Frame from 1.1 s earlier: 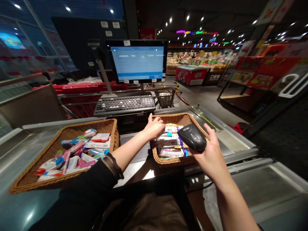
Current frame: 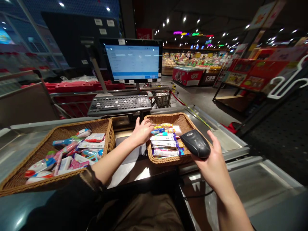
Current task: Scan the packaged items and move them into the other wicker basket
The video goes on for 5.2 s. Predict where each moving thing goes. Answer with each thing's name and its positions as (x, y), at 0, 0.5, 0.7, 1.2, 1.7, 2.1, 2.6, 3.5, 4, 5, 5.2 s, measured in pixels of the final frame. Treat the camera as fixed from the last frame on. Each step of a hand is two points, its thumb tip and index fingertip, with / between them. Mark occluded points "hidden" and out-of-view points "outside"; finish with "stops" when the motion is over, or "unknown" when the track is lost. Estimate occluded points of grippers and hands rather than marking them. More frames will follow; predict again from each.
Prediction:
black handheld barcode scanner: (195, 144) (154, 147) (134, 149) (127, 151) (134, 148) (139, 149) (139, 151) (182, 141) (211, 144) (188, 140) (167, 140)
white and purple snack bar: hidden hidden (93, 139) (93, 139) (103, 128) (127, 131) (128, 133) (156, 130) (169, 135) (159, 137) (159, 137)
left hand: (152, 134)/(153, 131) (84, 150)/(89, 146) (90, 150)/(95, 148) (90, 146)/(93, 147) (90, 132)/(95, 130) (114, 133)/(119, 130) (116, 134)/(120, 131) (146, 131)/(147, 130) (162, 135)/(163, 137) (151, 133)/(152, 131) (125, 132)/(127, 130)
right hand: (192, 151)/(193, 143) (152, 154)/(154, 143) (135, 156)/(134, 145) (129, 158)/(127, 147) (136, 155)/(135, 146) (143, 156)/(140, 143) (146, 158)/(141, 147) (181, 149)/(183, 139) (207, 151)/(208, 144) (186, 148)/(187, 138) (166, 149)/(166, 140)

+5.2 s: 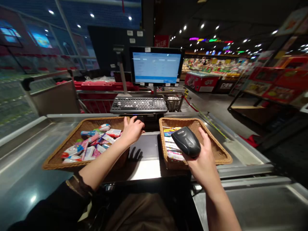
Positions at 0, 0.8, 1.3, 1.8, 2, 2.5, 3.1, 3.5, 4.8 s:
black handheld barcode scanner: (186, 142) (150, 145) (154, 143) (152, 145) (152, 145) (151, 146) (152, 146) (191, 141) (225, 153)
white and purple snack bar: hidden (113, 134) (114, 126) (140, 130) (140, 131) (140, 131) (141, 130) (163, 128) (180, 135)
left hand: (142, 130)/(143, 128) (111, 142)/(113, 144) (103, 128)/(106, 127) (128, 131)/(130, 130) (129, 132)/(130, 131) (129, 132)/(131, 131) (129, 131)/(131, 131) (151, 127)/(153, 127) (173, 139)/(172, 137)
right hand: (184, 150)/(184, 141) (149, 151)/(151, 142) (153, 149)/(154, 137) (157, 152)/(154, 143) (158, 154)/(154, 145) (158, 154)/(154, 147) (159, 155)/(154, 147) (188, 150)/(190, 138) (222, 160)/(223, 152)

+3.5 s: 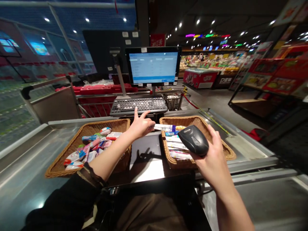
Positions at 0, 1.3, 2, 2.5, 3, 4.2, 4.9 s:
black handheld barcode scanner: (193, 140) (228, 150) (182, 142) (159, 146) (159, 147) (161, 147) (162, 152)
white and purple snack bar: (165, 128) (181, 134) hidden hidden hidden hidden hidden
pink striped candy pack: hidden hidden hidden hidden (98, 141) (111, 132) (147, 134)
left hand: (152, 128)/(154, 127) (175, 138)/(174, 136) (135, 135)/(136, 134) (94, 145)/(94, 144) (99, 145)/(97, 144) (106, 136)/(108, 132) (140, 137)/(143, 132)
right hand: (190, 149)/(192, 137) (226, 157)/(227, 149) (179, 149)/(180, 139) (159, 153)/(159, 142) (160, 154)/(159, 142) (162, 153)/(161, 141) (169, 160)/(163, 142)

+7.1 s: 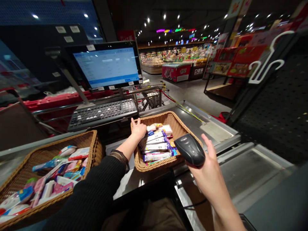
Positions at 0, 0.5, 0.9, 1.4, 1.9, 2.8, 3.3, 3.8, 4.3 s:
black handheld barcode scanner: (190, 150) (180, 150) (150, 151) (106, 159) (87, 172) (91, 172) (94, 172) (105, 171) (103, 171)
round pale pink wrapped lollipop: hidden hidden hidden hidden hidden (12, 199) (33, 180) (63, 161) (65, 160)
left hand: (142, 129)/(145, 130) (137, 131)/(140, 131) (111, 152)/(115, 147) (39, 180)/(48, 173) (19, 199)/(25, 196) (19, 198)/(19, 202) (52, 170)/(52, 172) (79, 151)/(80, 152) (81, 149)/(82, 150)
right hand: (187, 156)/(189, 145) (178, 157)/(180, 146) (148, 159)/(149, 146) (107, 170)/(105, 157) (88, 181)/(87, 169) (95, 179)/(91, 166) (101, 179)/(94, 169) (114, 177)/(107, 167) (112, 178)/(104, 168)

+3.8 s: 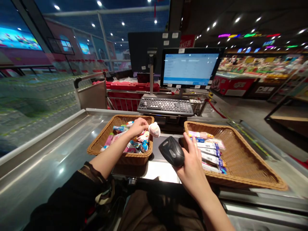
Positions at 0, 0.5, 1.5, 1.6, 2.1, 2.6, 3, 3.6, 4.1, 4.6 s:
black handheld barcode scanner: (172, 151) (172, 150) (171, 151) (171, 151) (171, 154) (190, 153) (235, 169) (251, 175) (236, 176) (212, 174)
round pale pink wrapped lollipop: (154, 130) (156, 130) (154, 132) (154, 133) (153, 131) (163, 128) (210, 130) (227, 153) (226, 158) (226, 158)
left hand: (148, 126)/(148, 128) (149, 126)/(149, 127) (146, 131)/(144, 133) (146, 131)/(145, 133) (145, 131)/(144, 132) (157, 125)/(155, 128) (201, 126)/(200, 129) (222, 146)/(222, 147) (201, 136)/(201, 136) (126, 134)/(127, 134)
right hand: (179, 160)/(174, 149) (180, 160)/(174, 149) (179, 160)/(173, 150) (179, 160)/(173, 150) (179, 162)/(173, 153) (196, 163)/(192, 147) (234, 176)/(235, 160) (253, 182)/(253, 166) (238, 183)/(236, 169) (210, 179)/(210, 168)

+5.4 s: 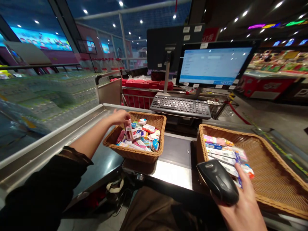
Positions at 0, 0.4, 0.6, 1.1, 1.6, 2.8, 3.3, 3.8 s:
black handheld barcode scanner: (218, 182) (220, 182) (220, 180) (219, 177) (211, 162) (267, 185) (295, 201) outside
slim pink and red candy box: (128, 130) (142, 132) (142, 133) (153, 122) (188, 132) (203, 135) (237, 154) (227, 164)
left hand: (128, 123)/(128, 123) (135, 131)/(135, 130) (137, 136)/(136, 135) (144, 126)/(145, 123) (174, 133)/(179, 127) (188, 136)/(193, 129) (221, 155)/(219, 152) (216, 158)/(213, 158)
right hand: (216, 186)/(215, 174) (218, 188)/(218, 173) (216, 187)/(217, 173) (218, 183)/(217, 170) (216, 172)/(214, 152) (263, 191)/(265, 177) unknown

